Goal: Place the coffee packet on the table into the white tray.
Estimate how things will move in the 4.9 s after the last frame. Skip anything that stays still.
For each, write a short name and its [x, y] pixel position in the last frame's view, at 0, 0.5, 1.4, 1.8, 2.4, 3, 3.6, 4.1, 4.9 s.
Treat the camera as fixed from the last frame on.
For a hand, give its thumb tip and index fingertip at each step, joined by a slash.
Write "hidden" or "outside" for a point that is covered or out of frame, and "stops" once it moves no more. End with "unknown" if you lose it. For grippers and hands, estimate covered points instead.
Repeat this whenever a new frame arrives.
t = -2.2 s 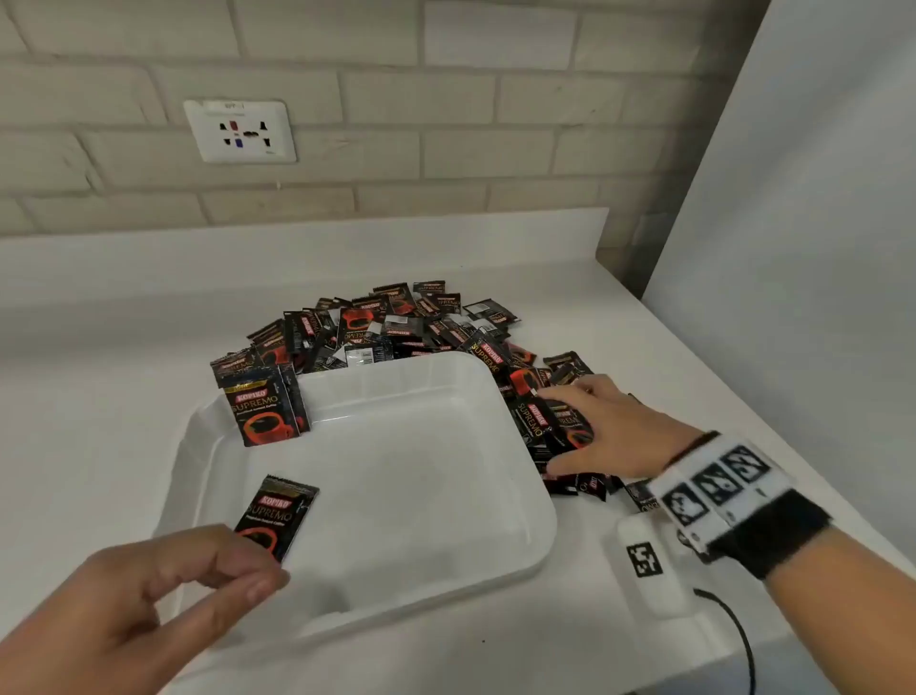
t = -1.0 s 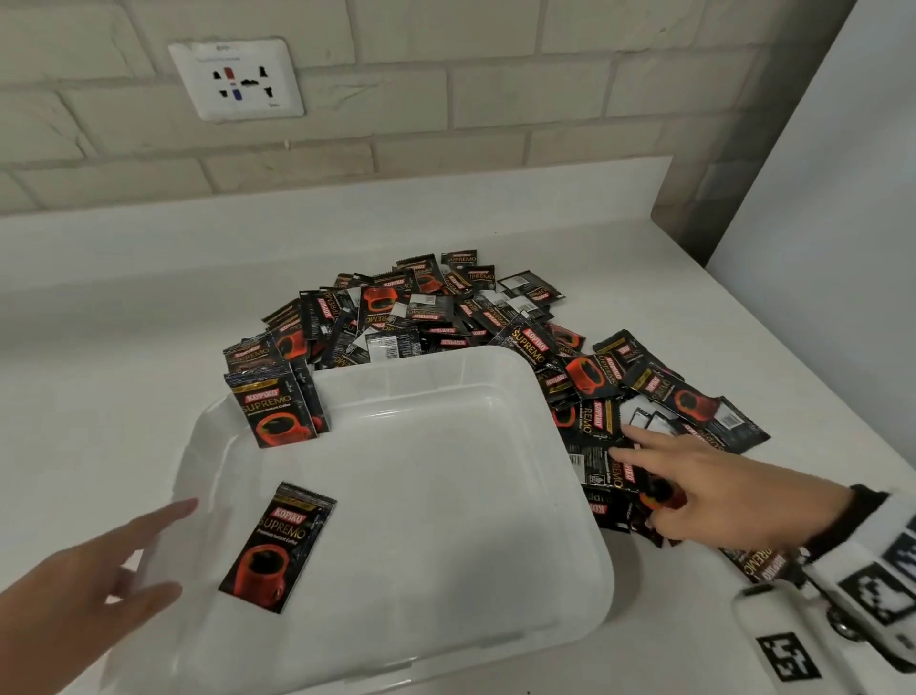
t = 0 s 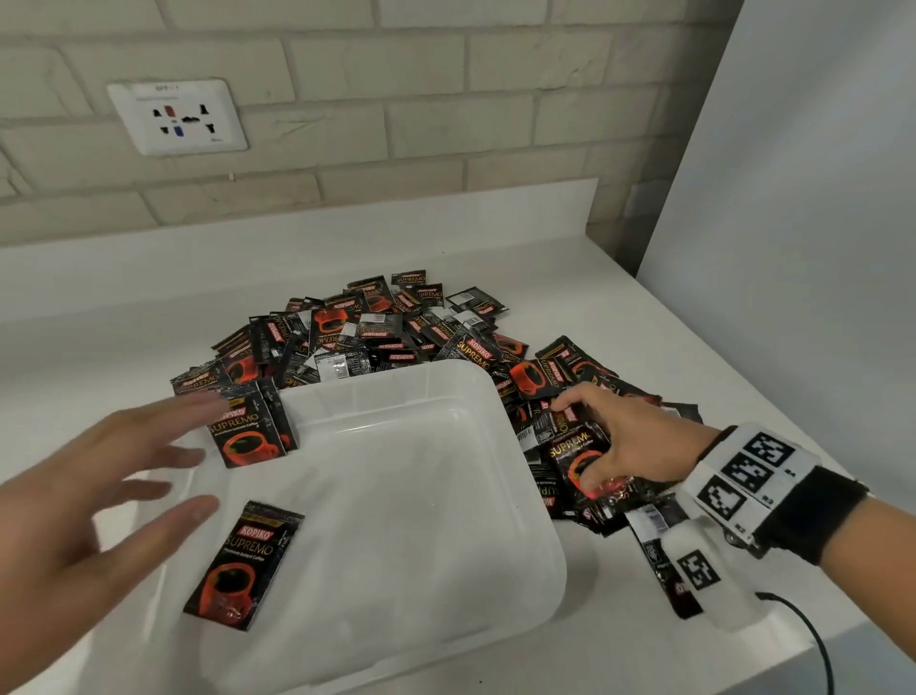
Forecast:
bunch of black coffee packets: [590, 459] [573, 356] [358, 452] [292, 498] [237, 622] [245, 607] stops
bunch of black coffee packets: hidden hidden hidden hidden hidden [682, 565] [685, 459] [634, 434] [471, 384]
left hand: [195, 526]/[205, 420] [382, 461]/[390, 368] [332, 473]/[335, 406] [270, 526]/[264, 468] [189, 667]/[270, 518] [272, 577]/[331, 488] [350, 477]/[369, 438] [350, 489]/[382, 435] [481, 345]/[475, 306]
right hand: [570, 489]/[547, 411] [565, 374]/[567, 323] [393, 388]/[359, 354] [297, 543]/[283, 483] [476, 456]/[452, 407] [638, 574]/[649, 511] [665, 455]/[673, 425] [623, 423]/[595, 366] [471, 302]/[462, 268]

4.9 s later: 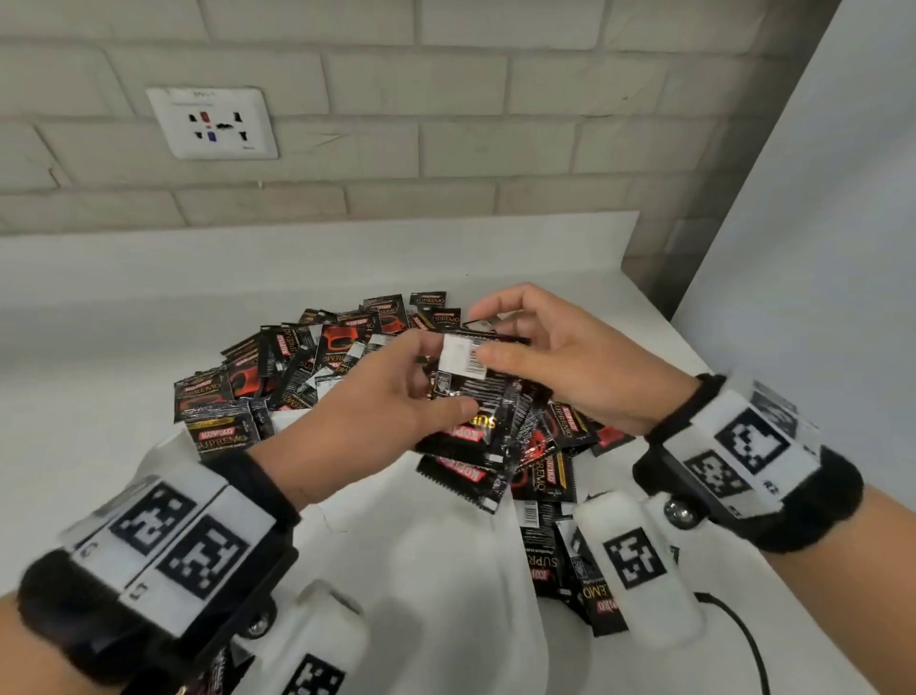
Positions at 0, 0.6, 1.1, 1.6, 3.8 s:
bunch of black coffee packets: [479, 418] [246, 403] [221, 449] [252, 480] [222, 681]
bunch of black coffee packets: [565, 427] [549, 429] [599, 409] [624, 409] [349, 684]
left hand: [480, 399]/[479, 354] [242, 392]/[253, 364] [174, 459]/[205, 390] [252, 457]/[238, 416] unknown
right hand: [471, 353]/[466, 314] [539, 455]/[521, 397] [570, 413]/[594, 407] [599, 426]/[626, 367] unknown

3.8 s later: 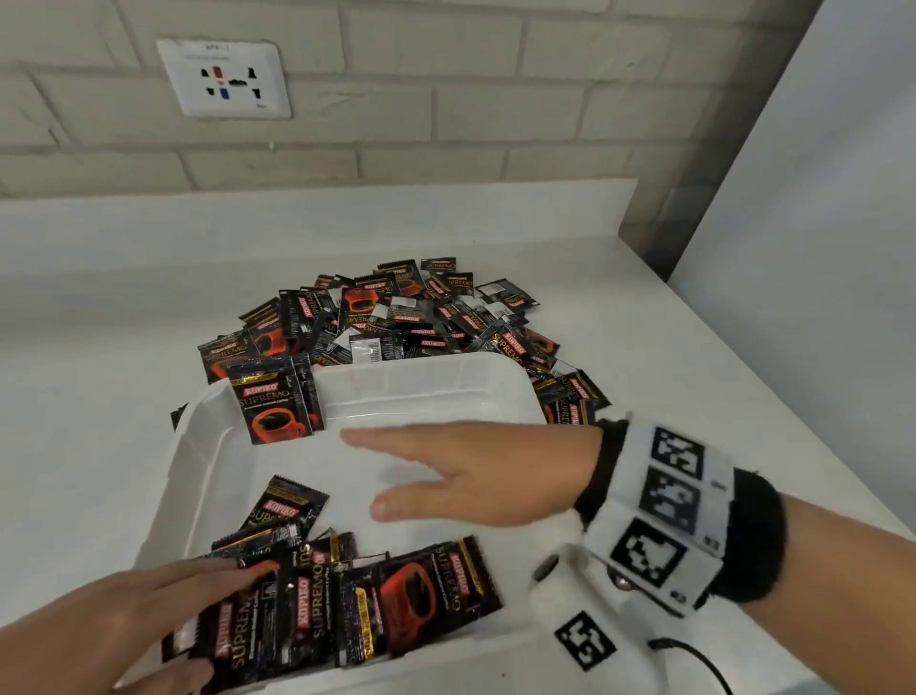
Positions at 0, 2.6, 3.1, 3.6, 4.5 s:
bunch of black coffee packets: hidden [611, 412] [562, 412] [620, 414] [349, 497]

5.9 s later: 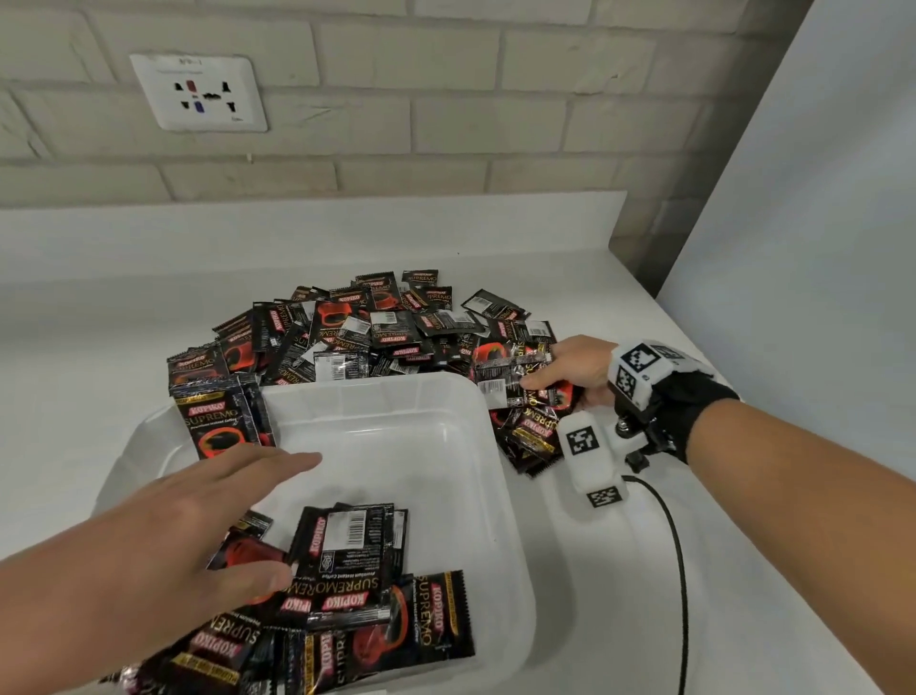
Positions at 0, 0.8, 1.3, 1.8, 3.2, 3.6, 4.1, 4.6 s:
bunch of black coffee packets: [522, 377] [549, 447] [606, 434] [376, 567] [387, 559] stops
left hand: [294, 601]/[341, 452] [272, 596]/[305, 475] [261, 614]/[309, 453] [388, 636]/[416, 482] unknown
right hand: [506, 399]/[529, 385] [547, 460]/[545, 414] [611, 449]/[591, 419] [381, 581]/[357, 528] unknown

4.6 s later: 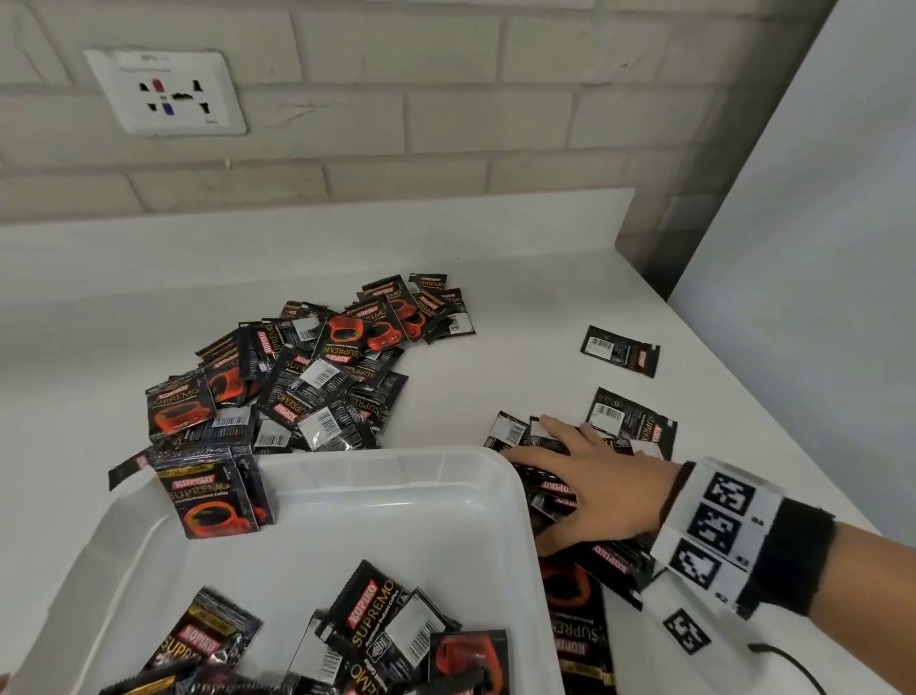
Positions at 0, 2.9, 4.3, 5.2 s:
bunch of black coffee packets: hidden [623, 563] [633, 564] [473, 574]

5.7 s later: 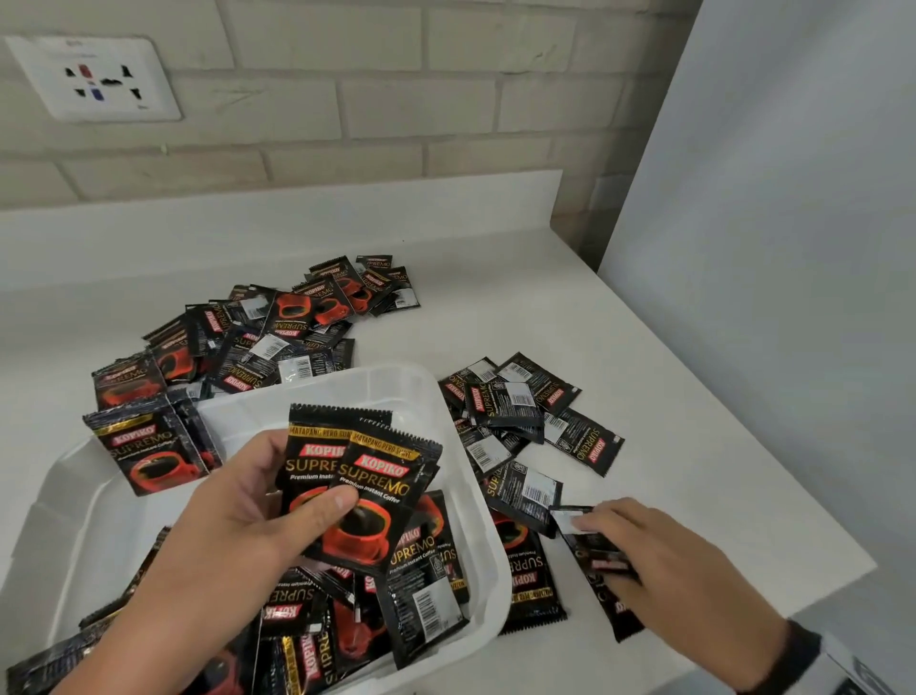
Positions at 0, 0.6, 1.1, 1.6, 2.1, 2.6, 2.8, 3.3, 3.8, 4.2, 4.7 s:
bunch of black coffee packets: [358, 484] [382, 469] [385, 494] [330, 460] [320, 470] [337, 469] [331, 469] [314, 471] [327, 474] [326, 475] [309, 477]
black coffee packet: [598, 552] [444, 506] [401, 485] [333, 462] [322, 479] [318, 482] [306, 478] [273, 467] [277, 471] [277, 464] hidden
black coffee packet: [618, 605] [618, 605] [618, 605] [618, 605] [608, 548] [426, 468] [371, 478] [330, 494] [332, 500] [335, 492] [313, 537]
small bunch of black coffee packets: hidden hidden hidden [514, 396] [514, 396] [514, 396] [514, 396] [514, 396] [496, 400] [492, 357] [358, 450]
left hand: [363, 494]/[351, 447] [432, 505]/[403, 454] [351, 433]/[407, 470] [347, 573]/[331, 463] [344, 577]/[315, 498] [416, 552]/[381, 484] unknown
right hand: [584, 548]/[553, 489] [440, 516]/[462, 501] [388, 502]/[410, 454] [572, 477]/[583, 450] [591, 580]/[589, 488] [418, 505]/[429, 482] [355, 494]/[396, 483] [514, 431]/[515, 420] [500, 430]/[477, 369] [492, 368]/[485, 349] [346, 484]/[350, 413]

